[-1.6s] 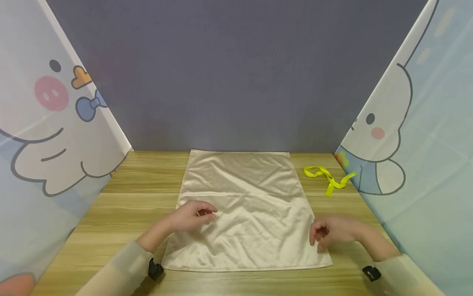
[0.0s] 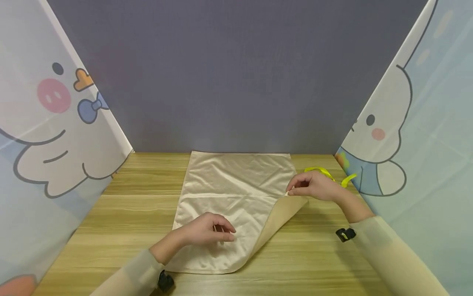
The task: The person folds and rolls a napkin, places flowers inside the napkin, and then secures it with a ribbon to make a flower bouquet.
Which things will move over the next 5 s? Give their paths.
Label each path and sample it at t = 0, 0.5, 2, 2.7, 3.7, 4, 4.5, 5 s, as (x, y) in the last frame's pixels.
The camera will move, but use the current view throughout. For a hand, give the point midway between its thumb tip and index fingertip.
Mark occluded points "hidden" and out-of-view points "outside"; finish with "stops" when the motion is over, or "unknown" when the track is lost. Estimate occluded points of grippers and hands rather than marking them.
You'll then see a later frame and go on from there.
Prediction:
beige satin napkin: (242, 206) (236, 203) (221, 189) (212, 188) stops
left hand: (232, 243) (232, 251) (190, 206) (175, 201) (173, 203) (174, 200) (175, 203) (171, 222)
right hand: (291, 197) (275, 177) (219, 132) (212, 169) (213, 179) (214, 177) (235, 177) unknown

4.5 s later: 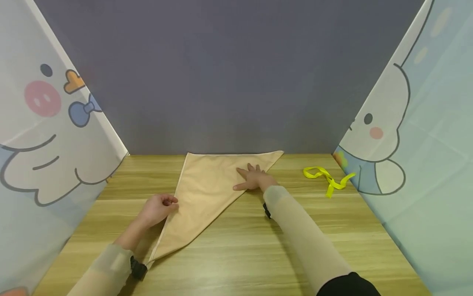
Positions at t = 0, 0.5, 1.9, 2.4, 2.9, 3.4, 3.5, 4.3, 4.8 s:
left hand: (173, 208) (170, 227) (160, 249) (181, 210) (191, 210) (197, 212) unknown

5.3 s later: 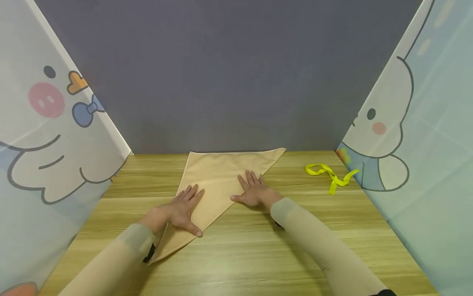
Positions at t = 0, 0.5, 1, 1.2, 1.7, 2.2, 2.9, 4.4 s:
beige satin napkin: (212, 189) (212, 189) (212, 189) (212, 189) (213, 188) (220, 188) (227, 189) (226, 190)
right hand: (233, 187) (244, 179) (250, 172) (252, 170) (258, 166) (266, 166) (274, 167) (263, 168)

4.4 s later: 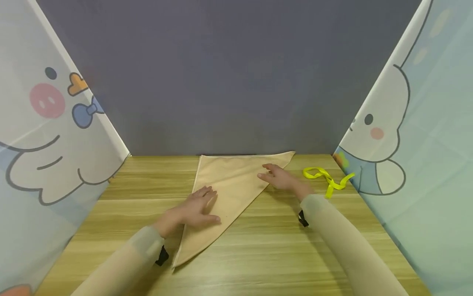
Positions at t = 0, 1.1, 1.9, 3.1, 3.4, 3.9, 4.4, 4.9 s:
left hand: (215, 208) (182, 227) (180, 244) (176, 243) (179, 245) (179, 243) (181, 243) (185, 243)
right hand: (261, 171) (216, 225) (194, 252) stops

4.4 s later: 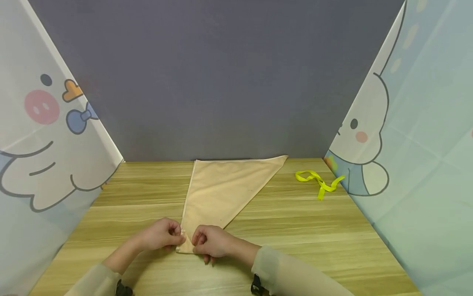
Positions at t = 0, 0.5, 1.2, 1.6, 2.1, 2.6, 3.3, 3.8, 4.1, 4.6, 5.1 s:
left hand: (176, 247) (180, 247) (178, 255) (176, 257) (177, 250) (179, 245) (179, 244) (178, 247) (179, 245) (182, 240) (183, 236)
right hand: (190, 255) (189, 259) (189, 258) (189, 259) (189, 262) (190, 256) (192, 256) (193, 258) (194, 257) (195, 254) (196, 248)

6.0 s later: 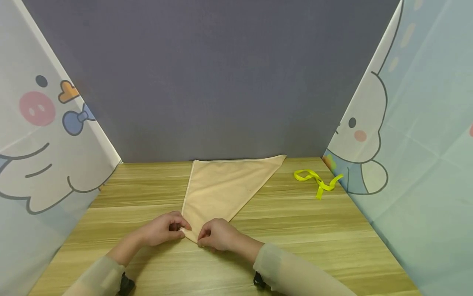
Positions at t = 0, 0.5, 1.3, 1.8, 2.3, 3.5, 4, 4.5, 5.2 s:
left hand: (183, 238) (185, 234) (186, 230) (187, 231) (185, 234) (188, 228) (189, 229) (190, 236) (192, 229)
right hand: (195, 251) (196, 250) (199, 246) (199, 246) (199, 246) (201, 244) (200, 245) (200, 255) (205, 248)

